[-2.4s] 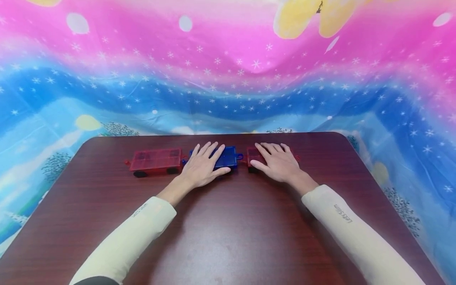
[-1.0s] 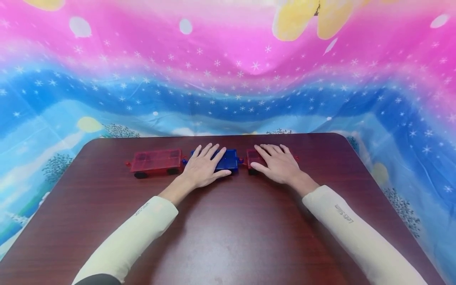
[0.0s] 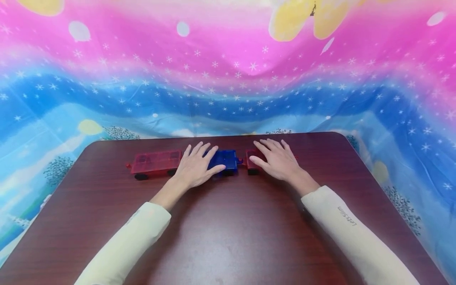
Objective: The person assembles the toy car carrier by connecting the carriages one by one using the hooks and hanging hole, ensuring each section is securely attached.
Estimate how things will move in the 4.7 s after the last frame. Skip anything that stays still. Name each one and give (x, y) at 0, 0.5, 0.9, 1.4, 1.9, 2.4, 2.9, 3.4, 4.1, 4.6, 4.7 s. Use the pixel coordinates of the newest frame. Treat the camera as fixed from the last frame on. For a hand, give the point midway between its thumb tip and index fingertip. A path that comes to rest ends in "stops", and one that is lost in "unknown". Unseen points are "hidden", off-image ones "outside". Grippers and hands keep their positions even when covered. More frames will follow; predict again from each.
left hand: (222, 156) (210, 154) unknown
right hand: (255, 150) (244, 150) (235, 151) (227, 153) (219, 154) (211, 158) (205, 162) (200, 166) (200, 162) stops

